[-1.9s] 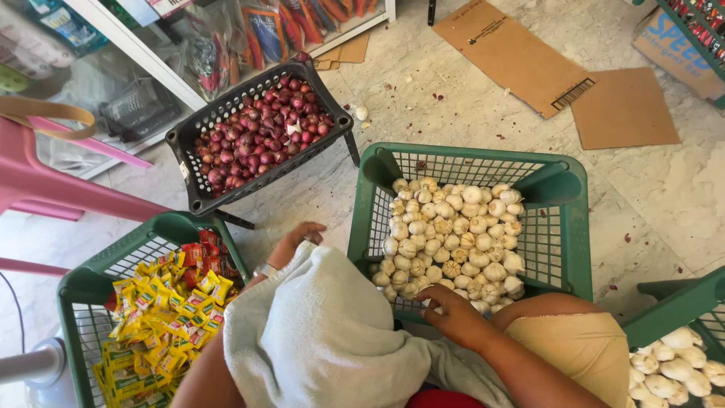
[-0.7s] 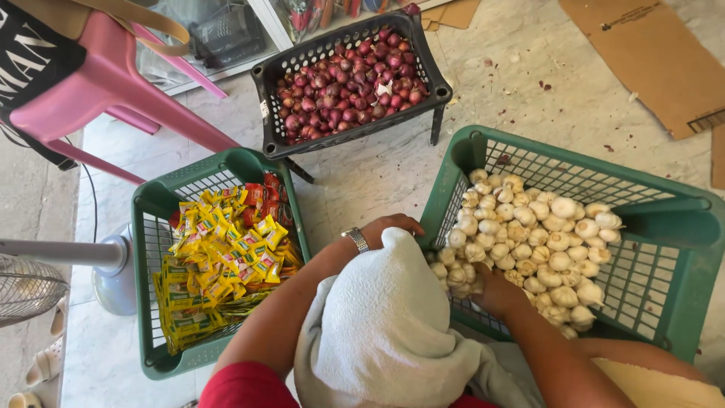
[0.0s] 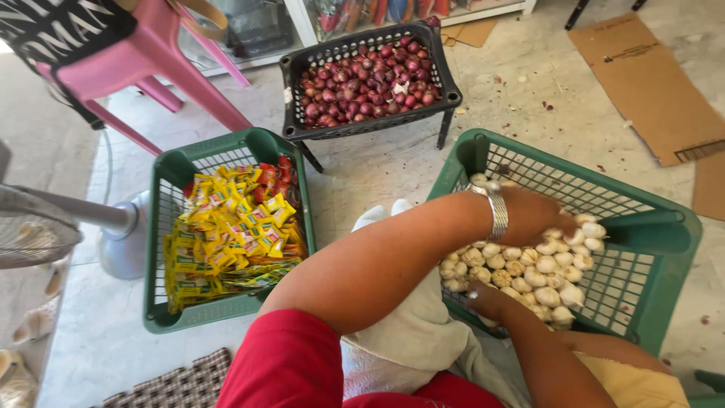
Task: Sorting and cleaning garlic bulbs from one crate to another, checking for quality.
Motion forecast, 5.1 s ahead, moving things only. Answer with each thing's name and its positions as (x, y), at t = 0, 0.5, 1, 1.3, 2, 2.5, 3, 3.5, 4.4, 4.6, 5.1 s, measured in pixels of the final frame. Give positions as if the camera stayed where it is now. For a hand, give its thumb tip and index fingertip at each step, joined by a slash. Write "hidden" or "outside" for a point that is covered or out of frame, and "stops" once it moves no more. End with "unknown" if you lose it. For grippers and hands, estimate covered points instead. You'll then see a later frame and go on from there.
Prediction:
handful of garlic bulbs: hidden (555, 267) (552, 271) (561, 273) outside outside hidden hidden hidden hidden hidden
handful of garlic bulbs: hidden hidden hidden hidden hidden hidden hidden hidden (459, 284) (458, 284) (492, 252)
left hand: (534, 227)/(555, 219) (514, 249)/(537, 240) (539, 266)/(573, 249) (544, 261)/(576, 247) (509, 248)/(529, 242) (494, 243)/(509, 233) (483, 238)/(498, 228) (471, 231)/(485, 221) stops
right hand: (465, 299)/(468, 282) (565, 247)/(542, 236) (565, 246)/(544, 252) (591, 245)/(559, 246) outside outside outside (470, 276)/(477, 247) (451, 299)/(455, 278) (458, 298)/(456, 282) (481, 259)/(480, 245)

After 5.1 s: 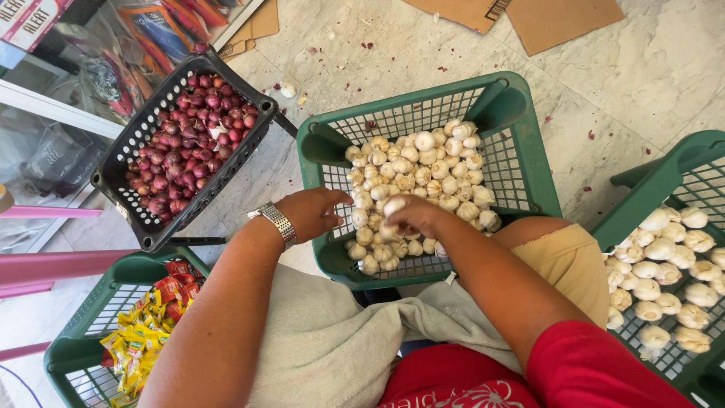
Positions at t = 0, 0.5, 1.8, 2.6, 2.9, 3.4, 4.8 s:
pale green towel: (346, 340) (346, 340) (346, 340) (346, 340) (346, 340) (346, 340) (357, 304)
handful of garlic bulbs: (393, 213) (402, 198) hidden (408, 168) (662, 189) (667, 230) hidden
left hand: (341, 223)/(350, 204) (339, 222)/(348, 203) (338, 226)/(346, 207) (339, 226)/(354, 207) (334, 223)/(343, 200) (336, 227)/(343, 205) (279, 266)/(279, 244)
right hand: (387, 227)/(381, 213) (390, 190)/(395, 184) (384, 242)/(386, 238) (409, 165)/(409, 147) (684, 170)/(687, 162) (662, 236)/(676, 221) (531, 372)/(521, 355)

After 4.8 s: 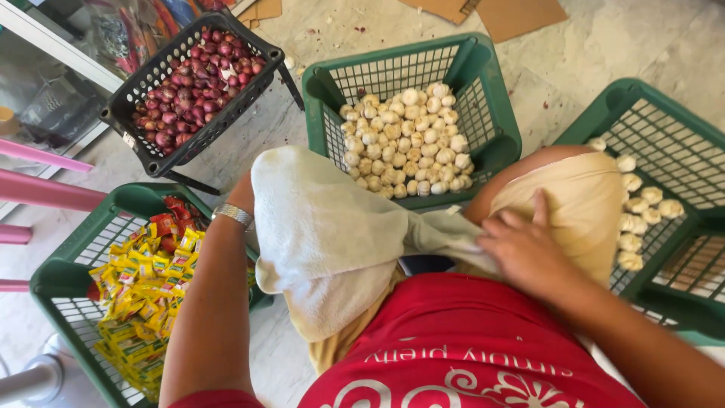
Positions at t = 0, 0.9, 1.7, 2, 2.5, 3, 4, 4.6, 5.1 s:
green plastic crate of garlic: (410, 125) (410, 125) (435, 141) (438, 135) (460, 162) (442, 127) (431, 127) (419, 120) (423, 125)
pale green towel: (351, 232) (375, 248) stops
single white garlic bulb: (288, 62) (288, 62) (288, 62) (288, 62) (288, 62) (288, 62) (270, 78) (294, 62) (317, 46)
left hand: (287, 186)/(288, 170) (303, 213)/(300, 189) (303, 181)/(310, 166) (267, 120)/(272, 107) (290, 52)/(289, 34) (304, 83)/(298, 69) (283, 84)/(275, 64) (291, 88)/(286, 77) (320, 52)/(317, 31)
right hand: (497, 250)/(490, 237) (512, 143)/(520, 116) (516, 132)/(539, 109) (517, 128)/(539, 106) (507, 82)/(510, 85) (489, 67)/(498, 52) (486, 68)/(490, 50) (472, 55)/(477, 41) (472, 53)/(477, 35)

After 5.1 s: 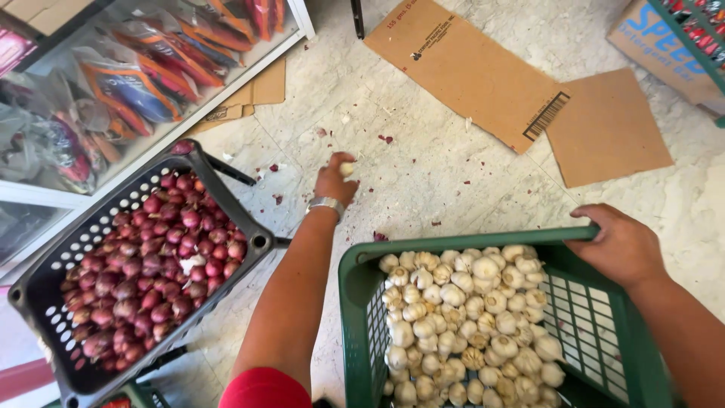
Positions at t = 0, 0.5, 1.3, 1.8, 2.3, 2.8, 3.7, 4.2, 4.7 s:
green plastic crate of garlic: (493, 334) (463, 298) (479, 390) stops
single white garlic bulb: (347, 169) (384, 212) (403, 338) (432, 316) outside hidden hidden hidden hidden
left hand: (351, 187)/(349, 162) (376, 238)/(396, 208) outside outside outside/(404, 400) (392, 407)/(414, 394) (363, 388)/(383, 370) (370, 379)/(388, 362) (368, 377)/(385, 360)
right hand: (569, 246)/(576, 219) (578, 269)/(609, 244) (416, 291)/(377, 305) (438, 297)/(434, 290) outside (604, 326)/(614, 308) (429, 373)/(404, 344) (439, 387)/(421, 354) (421, 382)/(407, 354)

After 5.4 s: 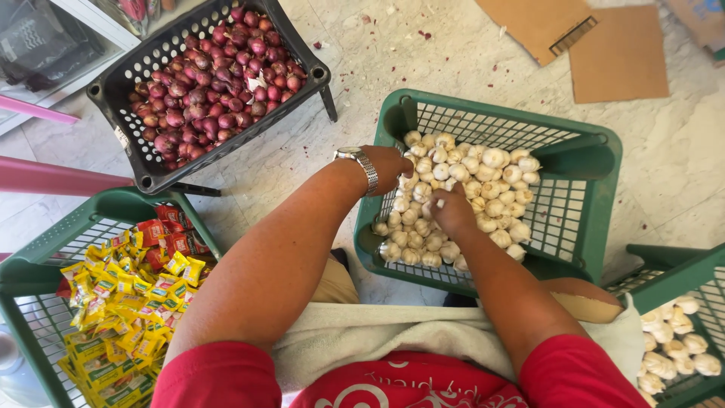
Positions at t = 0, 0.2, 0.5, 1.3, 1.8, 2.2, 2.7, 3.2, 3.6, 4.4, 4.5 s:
handful of garlic bulbs: hidden (456, 198) (446, 223) (451, 217) (447, 208) (512, 213) (680, 369) (644, 396) hidden hidden hidden
single white garlic bulb: hidden hidden hidden hidden hidden (439, 179) (422, 153) (429, 164) (440, 171) (426, 160) (425, 161)
left hand: (391, 183)/(408, 177) (395, 180)/(410, 173) (395, 178)/(411, 171) (397, 188)/(413, 179) (431, 189)/(456, 173) (424, 188)/(450, 176) (408, 165)/(429, 143) (415, 172)/(440, 156) (426, 185)/(455, 165) (411, 189)/(426, 179) (409, 191)/(424, 181)
right hand: (434, 209)/(430, 200) (450, 209)/(453, 185) (449, 226)/(446, 201) (441, 219)/(448, 202) (438, 184)/(432, 170) (524, 187)/(511, 172) (706, 365)/(698, 355) (673, 397)/(674, 397) outside (421, 231)/(420, 223) (420, 235)/(418, 226)

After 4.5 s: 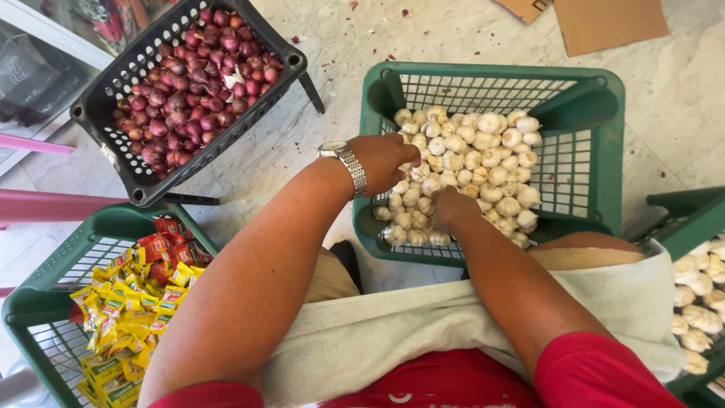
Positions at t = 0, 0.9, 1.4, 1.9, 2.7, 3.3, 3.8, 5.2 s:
handful of garlic bulbs: hidden (441, 228) (434, 211) (653, 149) (685, 379) hidden hidden hidden
left hand: (402, 178)/(416, 164) (401, 161)/(415, 147) (400, 145)/(415, 131) (359, 138)/(373, 121) (367, 154)/(379, 140) (370, 158)/(383, 143) (375, 166)/(392, 153) (372, 166)/(386, 152)
right hand: (420, 221)/(417, 212) (438, 209)/(427, 196) (440, 209)/(428, 193) (652, 160)/(680, 122) (680, 364)/(699, 364) outside (458, 159)/(462, 143) (417, 238)/(411, 211)

